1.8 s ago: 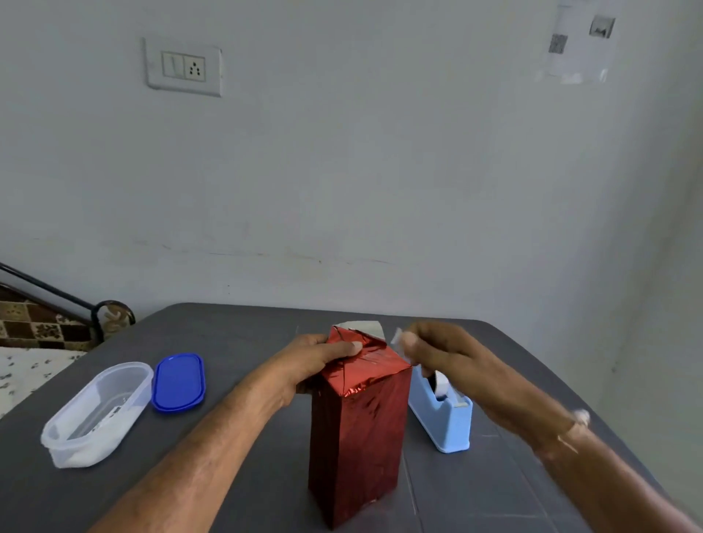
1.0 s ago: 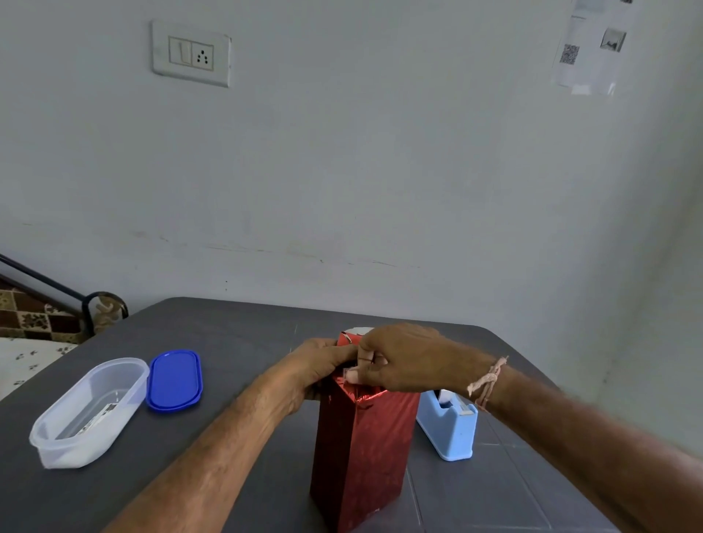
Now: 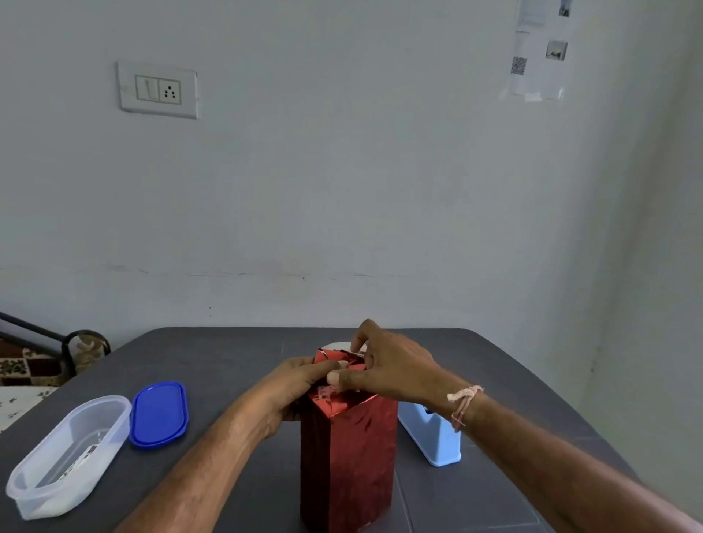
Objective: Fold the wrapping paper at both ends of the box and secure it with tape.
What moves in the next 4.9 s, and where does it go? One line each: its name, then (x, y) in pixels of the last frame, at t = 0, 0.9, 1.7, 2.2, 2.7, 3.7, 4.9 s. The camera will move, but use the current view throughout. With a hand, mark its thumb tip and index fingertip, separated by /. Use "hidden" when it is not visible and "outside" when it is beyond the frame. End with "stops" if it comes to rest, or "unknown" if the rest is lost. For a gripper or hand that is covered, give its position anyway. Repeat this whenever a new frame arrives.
left hand: (348, 360)/(345, 374) (358, 357)/(358, 358) (351, 343)/(354, 344) (340, 369)/(340, 360) (335, 356)/(335, 365) (354, 372)/(351, 366) (354, 376)/(352, 368)
right hand: (329, 371)/(355, 348) (384, 342)/(373, 349) (363, 360)/(360, 361) (354, 357)/(361, 361) (349, 353)/(360, 360) (379, 352)/(366, 346) (351, 358)/(363, 354)

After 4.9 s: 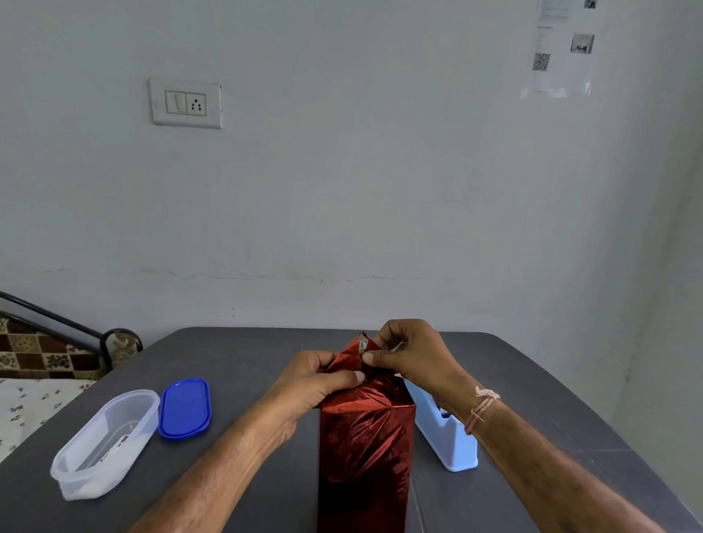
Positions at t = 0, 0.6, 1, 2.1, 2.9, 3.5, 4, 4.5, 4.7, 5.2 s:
red foil-wrapped box: (366, 440) (365, 438) (365, 443) (366, 466) (366, 472) (354, 471) (352, 460) stops
left hand: (365, 376)/(364, 369) (369, 377)/(365, 369) (368, 380)/(366, 369) (360, 421)/(362, 371) (366, 431)/(359, 397) (362, 412)/(358, 403) (363, 388)/(360, 375) (370, 389)/(367, 370) stops
right hand: (363, 359)/(375, 355) (365, 356)/(374, 351) (366, 351)/(374, 350) (367, 385)/(378, 378) (372, 399)/(382, 402) (381, 403)/(377, 396) (368, 375)/(380, 391) (378, 379)/(381, 379) (403, 365)/(401, 373) (453, 405)/(462, 416)

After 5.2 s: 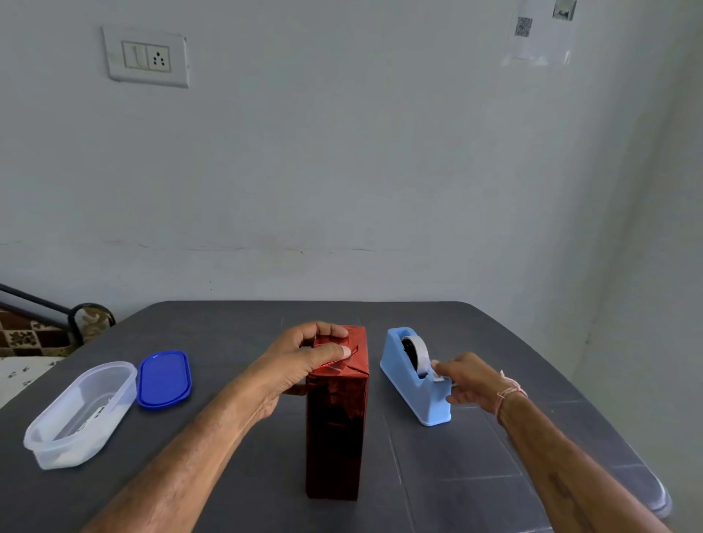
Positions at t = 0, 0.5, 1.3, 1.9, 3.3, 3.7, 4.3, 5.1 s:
red foil-wrapped box: (336, 414) (336, 414) (336, 415) (336, 414) (337, 417) (339, 417) (335, 415) (371, 409)
strip of clear tape: hidden hidden hidden hidden hidden (349, 345) (354, 347) (381, 333)
left hand: (351, 346)/(348, 331) (350, 347)/(347, 332) (350, 349)/(348, 335) (351, 348)/(349, 333) (350, 349)/(347, 332) (352, 351)/(349, 336) (350, 350)/(349, 334) (360, 330)/(372, 327)
right hand: (430, 366)/(438, 377) (440, 369)/(437, 372) (442, 387)/(440, 398) (450, 387)/(446, 405) unknown

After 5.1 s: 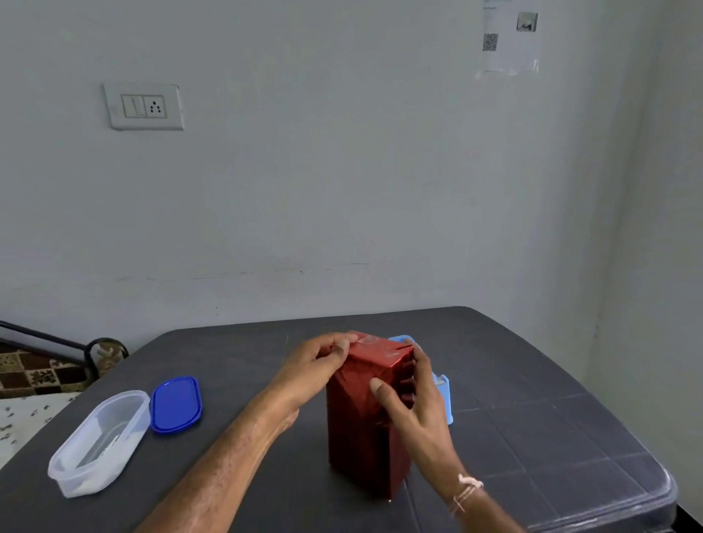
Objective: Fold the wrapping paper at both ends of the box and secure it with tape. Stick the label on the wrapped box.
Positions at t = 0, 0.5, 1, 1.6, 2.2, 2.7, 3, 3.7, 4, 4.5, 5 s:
red foil-wrapped box: (368, 415) (354, 457) (345, 433) (348, 413) stops
clear plastic container: (99, 442) (99, 442) (99, 442) (101, 440) (120, 467) (131, 475) (136, 463) stops
white gift label: hidden hidden hidden hidden (149, 473) (143, 467) (143, 436) (257, 431) (273, 429) (278, 437) (276, 446)
left hand: (350, 340)/(362, 337) (335, 420)/(328, 399) (326, 407)/(320, 396) (78, 440)/(77, 450) (99, 467)/(92, 476) (109, 468)/(103, 477) (99, 441)/(88, 445) (229, 416)/(230, 420) (242, 412)/(252, 415) (248, 425)/(252, 427) (248, 435)/(251, 447)
right hand: (373, 381)/(395, 342) (360, 388)/(355, 401) (347, 399)/(353, 388) (140, 408)/(141, 399) (134, 474)/(146, 451) (146, 431)/(141, 430) (159, 409)/(153, 413) (233, 405)/(238, 413) (252, 406)/(254, 411) (253, 416)/(258, 423) (248, 425)/(254, 433)

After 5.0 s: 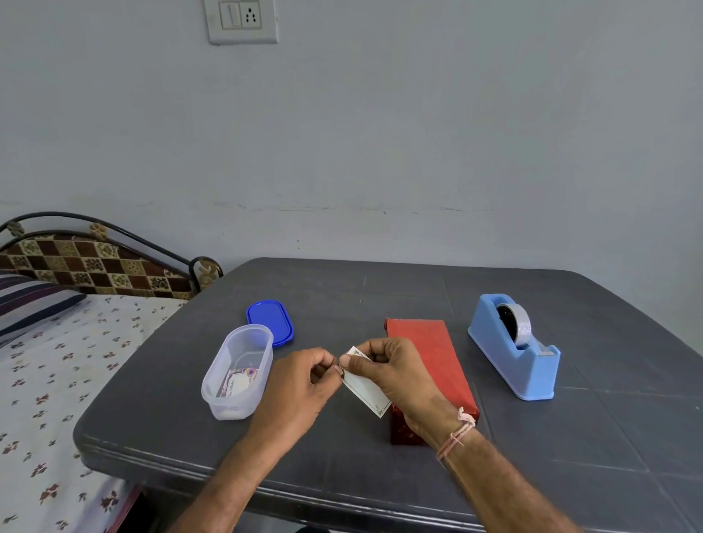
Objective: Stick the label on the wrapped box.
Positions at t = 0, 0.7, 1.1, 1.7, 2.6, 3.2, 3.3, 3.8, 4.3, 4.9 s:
white gift label: (366, 386) (364, 392) (364, 396) (368, 393) (365, 403) (367, 401) (367, 402) (364, 407) stops
left hand: (338, 369)/(342, 381) (337, 379)/(341, 386) (337, 378)/(343, 391) (329, 378)/(342, 384) (341, 384)/(344, 390) (329, 382)/(343, 384) (332, 383)/(342, 384) (336, 389)/(340, 399) (325, 389)/(342, 396) (329, 379)/(337, 389)
right hand: (340, 360)/(345, 369) (340, 365)/(344, 374) (339, 369)/(343, 372) (345, 365)/(348, 370) (340, 374)/(347, 379) (343, 374)/(348, 378) (341, 374)/(346, 377) (340, 379)/(345, 383) (337, 380)/(340, 381) (333, 381)/(332, 374)

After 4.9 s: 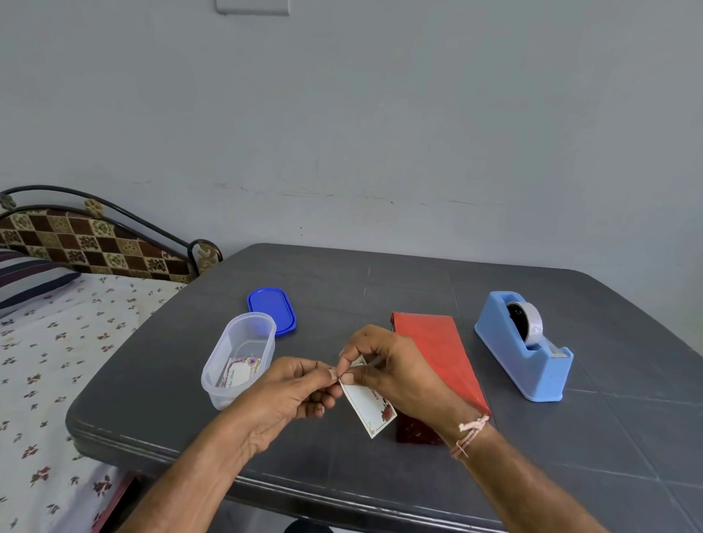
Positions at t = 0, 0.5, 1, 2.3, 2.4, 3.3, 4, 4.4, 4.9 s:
white gift label: (368, 402) (352, 377) (391, 341) (422, 313) (427, 311) (422, 328) (423, 332) (433, 331) (433, 331)
left hand: (336, 374)/(345, 385) (323, 372)/(334, 379) (326, 362)/(327, 358) (402, 302)/(400, 299) (407, 309)/(404, 306) (404, 323)/(402, 333) (411, 328)/(405, 321) (334, 317)/(329, 304) (258, 306)/(234, 302)
right hand: (341, 376)/(340, 369) (370, 341)/(367, 346) (419, 318)/(421, 311) (442, 323)/(443, 327) (451, 319)/(458, 319) (447, 316)/(467, 303) (444, 330)/(445, 322) (362, 340)/(363, 316) (296, 328)/(319, 320)

